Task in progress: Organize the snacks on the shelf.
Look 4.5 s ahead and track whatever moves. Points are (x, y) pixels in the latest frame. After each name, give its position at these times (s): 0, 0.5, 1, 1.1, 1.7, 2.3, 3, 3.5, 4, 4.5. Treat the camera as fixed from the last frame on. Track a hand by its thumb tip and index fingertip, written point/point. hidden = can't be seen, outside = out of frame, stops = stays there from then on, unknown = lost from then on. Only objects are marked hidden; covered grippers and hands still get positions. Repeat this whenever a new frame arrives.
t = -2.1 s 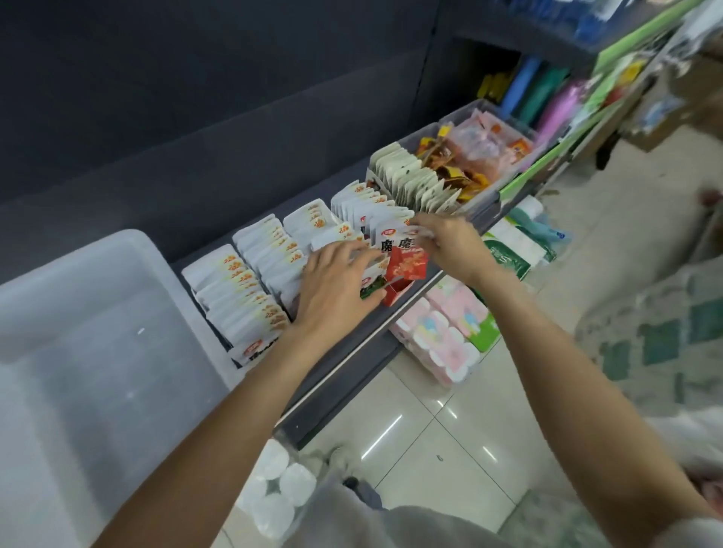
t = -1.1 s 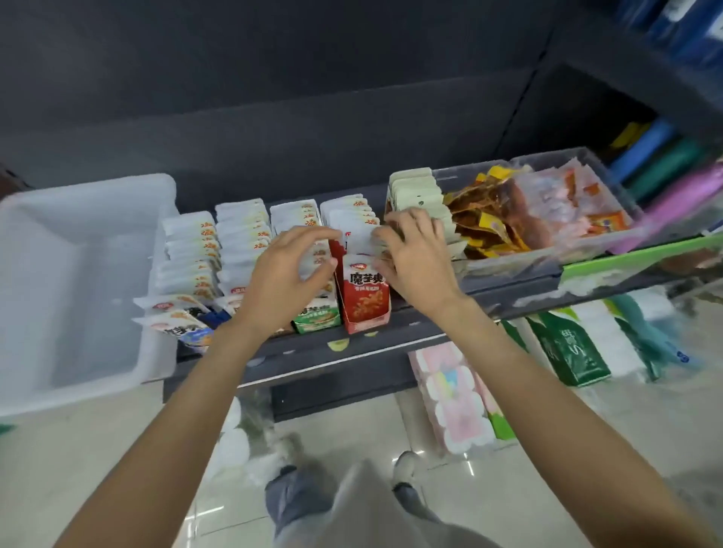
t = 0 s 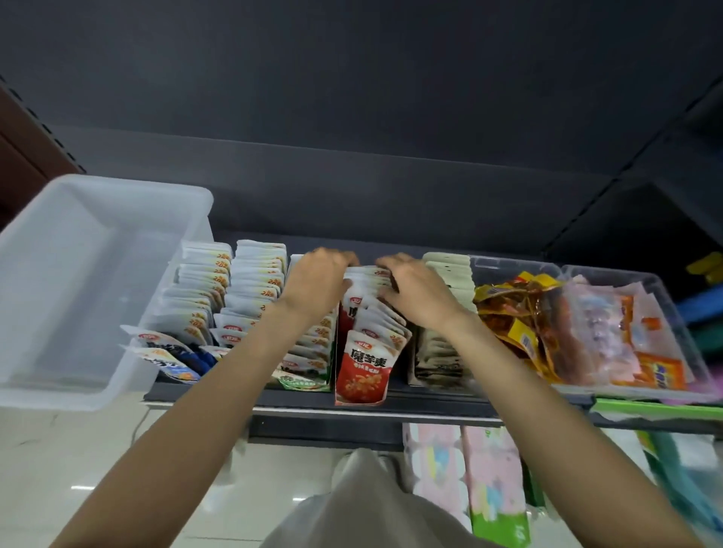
red and white snack pouch: (367, 366) (367, 366) (388, 353) (394, 353) (391, 349) (388, 366) (386, 351) (384, 340) (384, 335) (380, 332)
red display box of snack pouches: (371, 316) (382, 303) (387, 305) (386, 309) (385, 304) (392, 294) (395, 293) (386, 295) stops
left hand: (351, 271)/(355, 255) (357, 256)/(361, 253) (391, 298)/(374, 254) (405, 324)/(368, 272) (388, 316)/(355, 273) (418, 307)/(362, 256) (409, 289)/(368, 250) (385, 298)/(351, 267) (393, 307)/(351, 269) (377, 336)/(352, 284)
right hand: (384, 286)/(378, 252) (407, 265)/(393, 261) (390, 309)/(407, 290) (393, 293)/(392, 288) (391, 301)/(397, 276) (411, 244)/(407, 228) (393, 257)/(392, 252) (394, 252)/(388, 242) (387, 259)/(383, 249) (397, 248)/(406, 263)

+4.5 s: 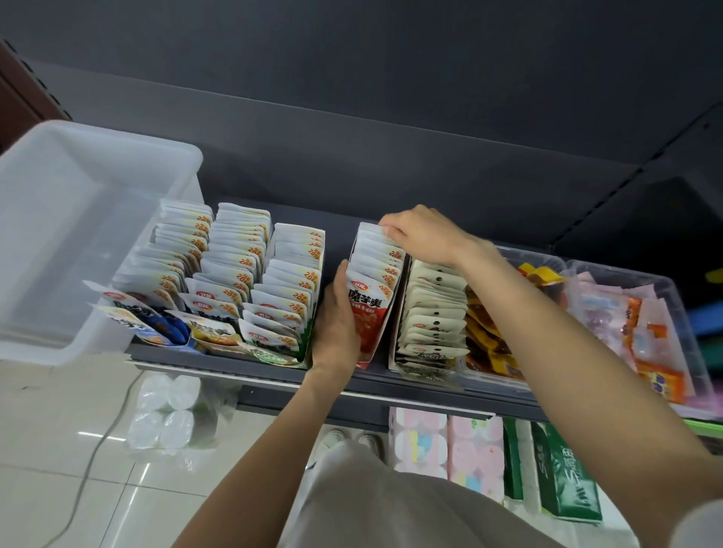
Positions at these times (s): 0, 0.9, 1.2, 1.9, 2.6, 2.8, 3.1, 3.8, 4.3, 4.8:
red and white snack pouch: (367, 313) (373, 313) (370, 337) (373, 331) (373, 327) (373, 326) (374, 324) (374, 315) (374, 302) (376, 317)
red display box of snack pouches: (374, 276) (378, 273) (386, 273) (389, 274) (385, 282) (386, 279) (379, 270) (377, 270) stops
left hand: (360, 316)/(338, 259) (377, 281)/(354, 235) (385, 277)/(372, 223) (375, 270)/(379, 224) (366, 291)/(373, 253) (373, 292)/(375, 239) (369, 284)/(343, 228) (373, 286)/(336, 240) (380, 303)/(345, 256) (377, 270)/(356, 235)
right hand: (389, 224)/(398, 241) (399, 250)/(380, 223) (405, 245)/(381, 219) (398, 226)/(385, 221) (389, 228)/(378, 231) (393, 233)/(383, 233) (404, 214)/(391, 215) (411, 229)/(396, 206) (396, 236)/(384, 217) (388, 266)/(394, 223)

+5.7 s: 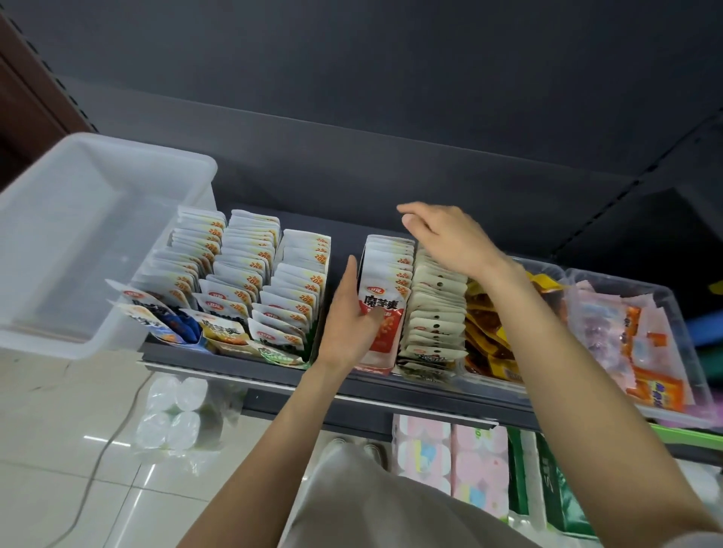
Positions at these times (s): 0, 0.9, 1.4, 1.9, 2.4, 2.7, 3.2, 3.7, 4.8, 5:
red and white snack pouch: (383, 323) (305, 298) stops
red display box of snack pouches: (386, 282) (358, 258) stops
left hand: (383, 304)/(356, 254) (298, 265)/(308, 255) (280, 265)/(308, 271) (305, 265)/(308, 247) (297, 270)/(294, 271) (292, 267)/(299, 271) (288, 267)/(297, 267) (286, 266)/(299, 266) (288, 265)/(294, 263) (288, 262)/(294, 262)
right hand: (407, 214)/(397, 206) (324, 235)/(312, 228) (326, 251)/(325, 242) (331, 259)/(323, 244) (333, 260)/(327, 253) (321, 261)/(317, 246) (324, 264)/(319, 253) (322, 251)/(315, 241) (319, 254)/(321, 239) (321, 262)/(320, 247)

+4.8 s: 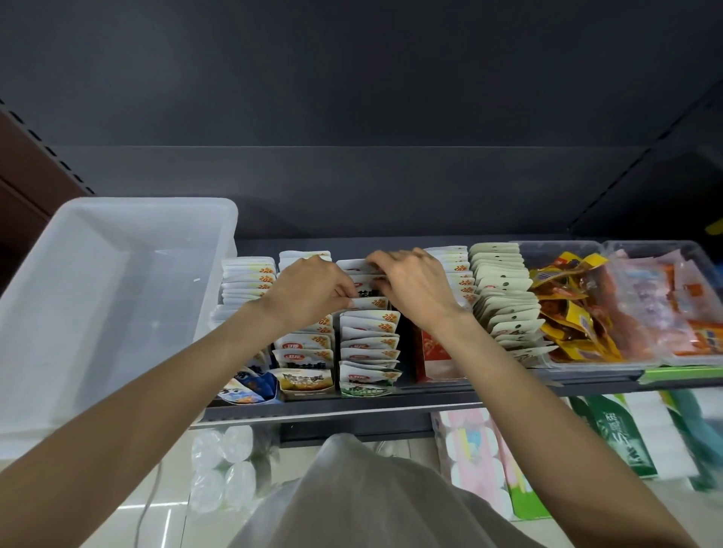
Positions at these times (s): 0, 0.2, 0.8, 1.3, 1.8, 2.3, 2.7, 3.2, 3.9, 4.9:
green display box of snack pouches: (368, 328) (368, 328) (369, 327) (365, 320) (370, 317) (387, 308) (389, 312) (395, 313) stops
left hand: (356, 297)/(357, 294) (356, 295)/(357, 293) (361, 284)/(365, 282) (351, 279)/(355, 273) (375, 276)/(358, 245) (400, 290)/(377, 252) (399, 292)/(361, 253) (406, 292)/(369, 254) (394, 328)/(368, 293) (384, 332)/(366, 297)
right hand: (377, 279)/(375, 263) (379, 286)/(375, 271) (384, 275)/(385, 271) (379, 254)/(372, 249) (368, 303)/(377, 264) (395, 302)/(395, 259) (411, 291)/(407, 269) (415, 293)/(403, 275) (413, 323)/(423, 289) (414, 340)/(422, 307)

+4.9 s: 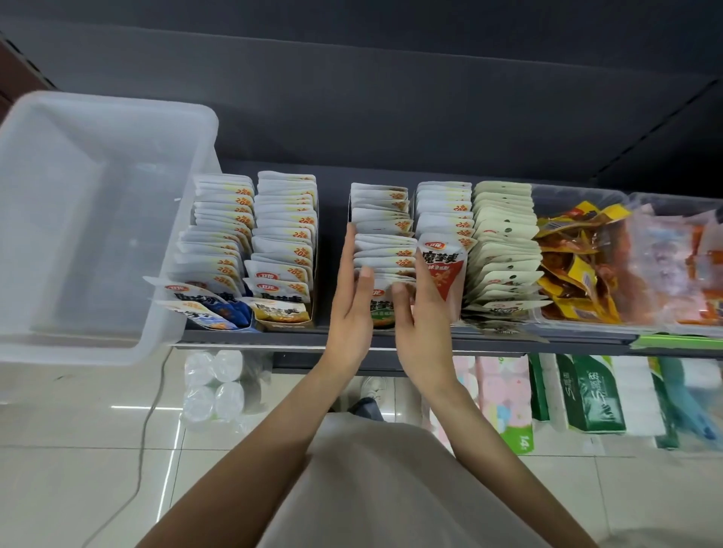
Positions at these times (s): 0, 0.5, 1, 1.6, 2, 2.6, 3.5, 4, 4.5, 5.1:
left hand: (366, 270)/(350, 230) (373, 222)/(341, 190) (381, 185)/(371, 187) (377, 168)/(368, 197) (361, 167)/(363, 166) (392, 256)/(347, 212) (372, 225)/(354, 195) (382, 230)/(360, 198) (375, 225)/(366, 212) (365, 241)/(354, 226)
right hand: (397, 281)/(411, 247) (397, 258)/(389, 224) (386, 244)/(394, 190) (387, 184)/(389, 179) (396, 169)/(391, 165) (427, 272)/(422, 241) (397, 285)/(412, 260) (408, 278)/(418, 251) (424, 271)/(422, 252) (414, 278)/(425, 244)

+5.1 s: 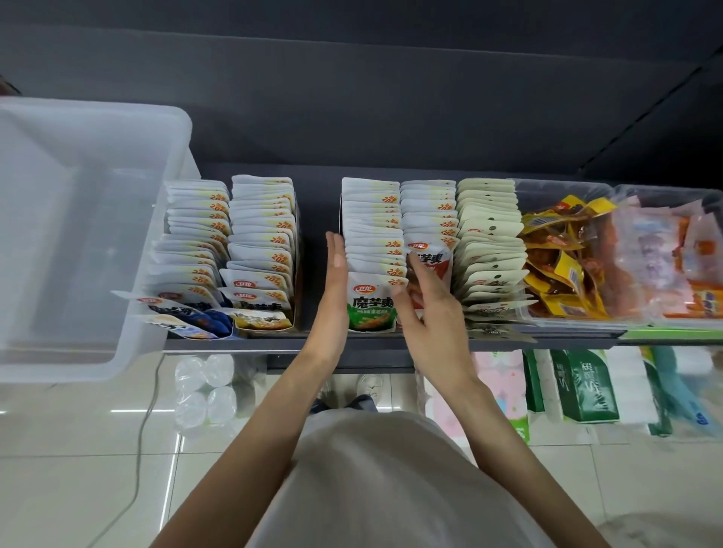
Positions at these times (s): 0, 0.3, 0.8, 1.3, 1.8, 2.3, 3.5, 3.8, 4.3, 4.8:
green display box of snack pouches: (373, 254) (372, 254) (370, 252) (369, 251) (369, 253) (372, 251) (360, 265) stops
left hand: (343, 246)/(335, 229) (345, 247)/(352, 227) (343, 226)/(349, 203) (356, 205)/(346, 197) (352, 184)/(348, 180) (338, 256)/(356, 232) (225, 206)/(232, 181) (241, 208)/(250, 196) (248, 212)/(260, 200) (247, 212)/(244, 202)
right hand: (395, 282)/(407, 245) (387, 275)/(407, 234) (381, 263)/(395, 216) (377, 244)/(390, 212) (380, 207)/(388, 168) (391, 283)/(406, 251) (287, 176)/(270, 151) (287, 182)/(279, 178) (276, 192)/(274, 186) (278, 174)/(276, 178)

